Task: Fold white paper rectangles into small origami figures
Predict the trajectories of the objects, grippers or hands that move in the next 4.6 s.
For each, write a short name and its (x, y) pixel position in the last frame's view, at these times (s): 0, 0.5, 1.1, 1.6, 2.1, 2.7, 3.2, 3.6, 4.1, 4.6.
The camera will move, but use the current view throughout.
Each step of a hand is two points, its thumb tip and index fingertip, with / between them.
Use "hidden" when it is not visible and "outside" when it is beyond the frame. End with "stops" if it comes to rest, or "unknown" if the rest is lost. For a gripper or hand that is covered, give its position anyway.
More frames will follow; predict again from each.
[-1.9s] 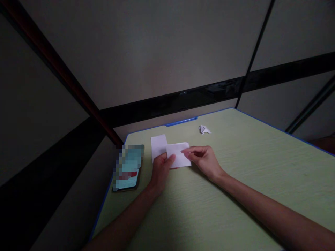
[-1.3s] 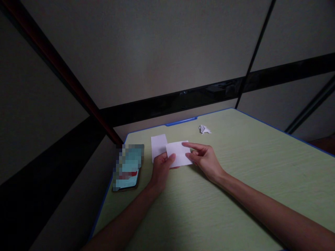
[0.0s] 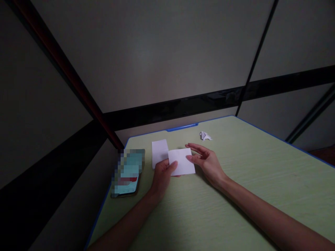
white paper sheet: (181, 162) (184, 164) (188, 173) (191, 190) (185, 186) (180, 170) (188, 189) (192, 190) (206, 160) (184, 187)
left hand: (179, 161)/(183, 162) (184, 165)/(185, 168) (181, 164)/(181, 170) (184, 166)/(178, 176) (179, 163)/(174, 172) (170, 156)/(168, 163) (184, 170)/(180, 177) (183, 171)/(179, 177) (178, 164)/(178, 170) (181, 166)/(178, 175)
right hand: (187, 157)/(187, 146) (190, 153)/(190, 155) (187, 157)/(191, 162) (180, 170)/(187, 175) (184, 169)/(188, 173) (191, 153)/(192, 158) (183, 169)/(191, 174) (186, 168)/(191, 171) (201, 147)/(202, 152) (182, 169)/(189, 178)

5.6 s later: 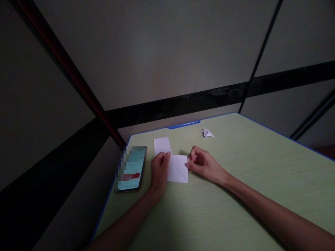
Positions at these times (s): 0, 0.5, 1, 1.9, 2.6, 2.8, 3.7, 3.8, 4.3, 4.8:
white paper sheet: (178, 169) (179, 164) (177, 160) (183, 165) (184, 168) (183, 168) (184, 168) (184, 168) (183, 168) (192, 157)
left hand: (170, 154)/(168, 164) (177, 157)/(175, 159) (175, 155)/(173, 156) (177, 156)/(176, 163) (173, 156)/(174, 163) (174, 155)/(175, 161) (178, 157)/(178, 163) (178, 157)/(178, 162) (175, 157)/(178, 160) (182, 160)/(184, 168)
right hand: (185, 166)/(195, 161) (187, 162)/(189, 157) (184, 172)/(182, 164) (188, 166)/(177, 159) (193, 169)/(178, 166) (193, 169)/(179, 167) (192, 170)/(179, 169) (192, 171)/(179, 170) (191, 170)/(179, 169) (192, 152)/(192, 144)

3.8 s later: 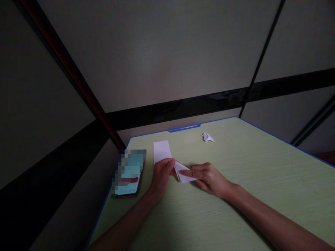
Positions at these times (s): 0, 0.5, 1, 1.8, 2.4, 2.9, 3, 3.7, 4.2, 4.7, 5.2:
white paper sheet: (184, 173) (183, 173) (192, 162) (190, 169) (189, 159) (189, 157) (189, 157) (188, 162) (188, 163) (188, 163) (191, 166)
left hand: (178, 161)/(178, 167) (175, 161)/(178, 165) (181, 165)/(183, 173) (187, 166)/(186, 180) (182, 164)/(182, 172) (178, 163)/(182, 166) (177, 162)/(181, 167) (184, 165)/(184, 177) (184, 166)/(184, 177) (186, 168)/(187, 177) (191, 173)/(189, 183)
right hand: (192, 177)/(179, 175) (191, 176)/(179, 174) (192, 157)/(192, 149) (189, 162)/(190, 154) (188, 158)/(196, 166) (190, 156)/(196, 164) (190, 157)/(196, 165) (187, 162)/(197, 168) (187, 165)/(196, 169) (187, 165)/(198, 163) (184, 169)/(193, 156)

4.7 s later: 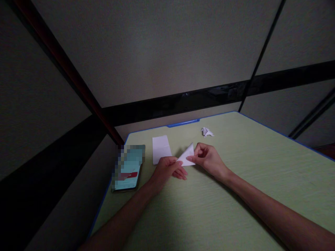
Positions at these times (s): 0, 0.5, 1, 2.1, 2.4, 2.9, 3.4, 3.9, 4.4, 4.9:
white paper sheet: (187, 157) (190, 160) (191, 164) (191, 164) (191, 164) (188, 175) (196, 163) (195, 161) (190, 177) (201, 157)
left hand: (185, 162)/(186, 171) (191, 167)/(189, 176) (191, 170)/(188, 179) (192, 169)/(188, 179) (192, 170)/(189, 180) (188, 163)/(186, 175) (190, 165)/(191, 175) (183, 159)/(185, 168) (187, 164)/(187, 174) (187, 168)/(189, 174)
right hand: (187, 160)/(198, 157) (184, 163)/(192, 151) (194, 149)/(202, 144) (187, 157)/(190, 162) (191, 148)/(194, 161) (185, 159)/(187, 168) (197, 146)/(194, 156) (196, 146)/(189, 149) (186, 158)/(186, 170) (205, 139)/(198, 145)

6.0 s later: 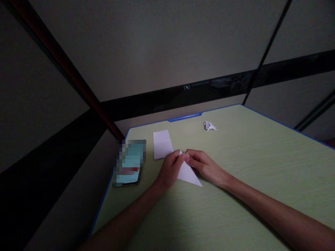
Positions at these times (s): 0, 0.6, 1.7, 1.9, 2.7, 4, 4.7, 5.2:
white paper sheet: (187, 173) (178, 165) (173, 155) (180, 153) (191, 156) (191, 153) (191, 148) (191, 147)
left hand: (185, 155)/(180, 164) (170, 148)/(168, 160) (163, 144)/(163, 157) (173, 146)/(171, 155) (189, 159)/(183, 164) (190, 162)/(188, 149) (188, 157)/(188, 149) (187, 155)/(188, 148)
right hand: (183, 157)/(189, 165) (183, 162)/(188, 168) (184, 157)/(186, 162) (187, 149)/(191, 156) (193, 143)/(196, 151) (194, 141)/(197, 148) (194, 141)/(189, 143) (194, 142)/(188, 142)

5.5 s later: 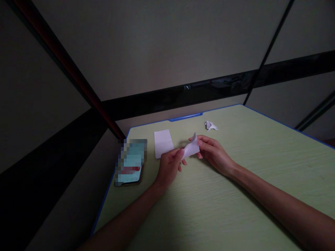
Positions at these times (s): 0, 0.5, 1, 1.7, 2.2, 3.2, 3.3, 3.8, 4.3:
white paper sheet: (191, 148) (190, 154) (192, 154) (193, 151) (192, 153) (189, 149) (189, 148) (194, 152) (194, 152)
left hand: (184, 150)/(189, 155) (186, 153)/(186, 152) (191, 157)/(188, 152) (193, 162)/(182, 141) (185, 160)/(189, 154) (185, 154)/(184, 152) (182, 151)/(184, 154) (184, 153)/(185, 158) (184, 154)/(183, 154)
right hand: (196, 142)/(192, 142) (190, 154)/(192, 152) (192, 148)/(190, 151) (192, 149)/(193, 149) (191, 153)/(186, 138) (193, 147)/(190, 150) (193, 146)/(190, 150) (194, 148)/(196, 151) (194, 150)/(197, 150)

